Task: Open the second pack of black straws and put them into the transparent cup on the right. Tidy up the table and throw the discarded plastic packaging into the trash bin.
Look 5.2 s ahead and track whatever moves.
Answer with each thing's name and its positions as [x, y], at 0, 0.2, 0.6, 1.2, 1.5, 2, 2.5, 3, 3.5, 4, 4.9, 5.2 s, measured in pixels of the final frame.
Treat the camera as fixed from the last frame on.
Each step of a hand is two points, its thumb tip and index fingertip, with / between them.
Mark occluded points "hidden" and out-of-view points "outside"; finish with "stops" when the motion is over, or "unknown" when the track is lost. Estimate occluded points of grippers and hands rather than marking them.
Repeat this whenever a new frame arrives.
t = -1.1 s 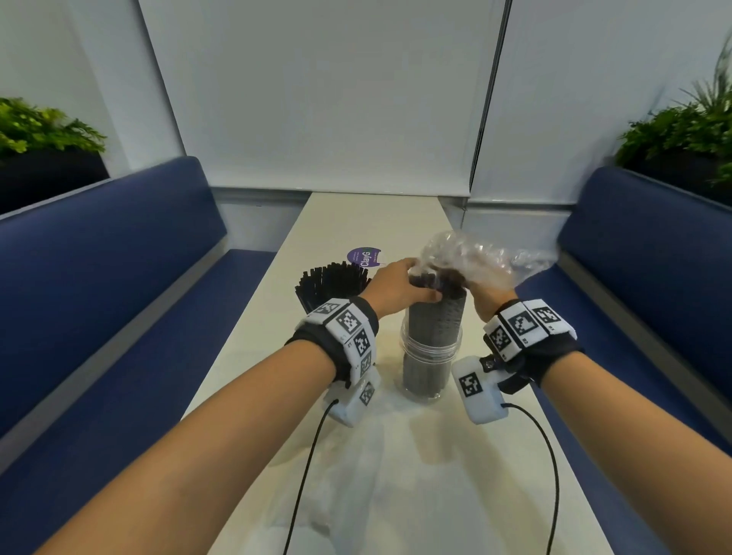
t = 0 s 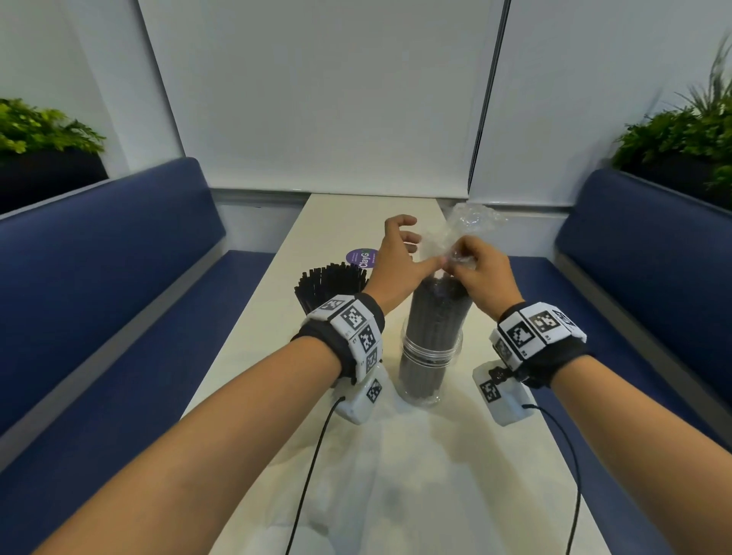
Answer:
clear plastic wrapper: [452, 252] [452, 244] [440, 261] [437, 253] [434, 237] [426, 216] [327, 396] [388, 458] [388, 458] [388, 458] [388, 458] [321, 480]
left hand: [448, 257]/[414, 221] [441, 257]/[408, 223] [428, 279]/[420, 277] [434, 253]/[424, 241] [422, 237]/[405, 201] [415, 199]/[402, 183] [307, 366]/[306, 350] [307, 401]/[299, 368] [449, 357]/[416, 287] [447, 336]/[414, 283] [336, 419]/[335, 396] [293, 479]/[278, 429]
right hand: [441, 262]/[449, 262] [445, 257]/[448, 252] [442, 253]/[458, 219] [439, 255]/[454, 224] [429, 273]/[460, 195] [438, 218]/[450, 170] [349, 367]/[352, 354] [374, 364]/[381, 333] [429, 326]/[473, 274] [425, 319]/[445, 282] [409, 388]/[409, 374] [333, 443]/[330, 408]

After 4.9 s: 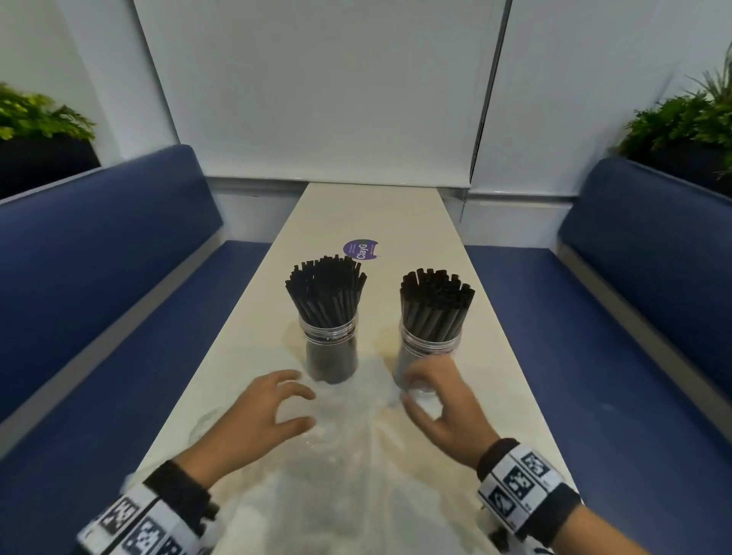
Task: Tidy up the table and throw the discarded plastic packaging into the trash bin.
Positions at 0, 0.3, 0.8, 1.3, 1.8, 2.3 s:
clear plastic wrapper: [332, 452] [313, 479] [318, 436] [277, 413] [253, 376] [249, 332]
clear plastic wrapper: [183, 458] [183, 458] [225, 395] [246, 379] [234, 393] [236, 346]
left hand: [327, 419]/[326, 394] [284, 478]/[270, 426] [253, 367]/[240, 343] [246, 355]/[266, 349] [268, 394]/[242, 369] [253, 355]/[242, 334]
right hand: [403, 389]/[403, 374] [323, 444]/[322, 407] [348, 417]/[340, 395] [286, 409]/[289, 397] [262, 365]/[272, 338] [255, 352]/[254, 331]

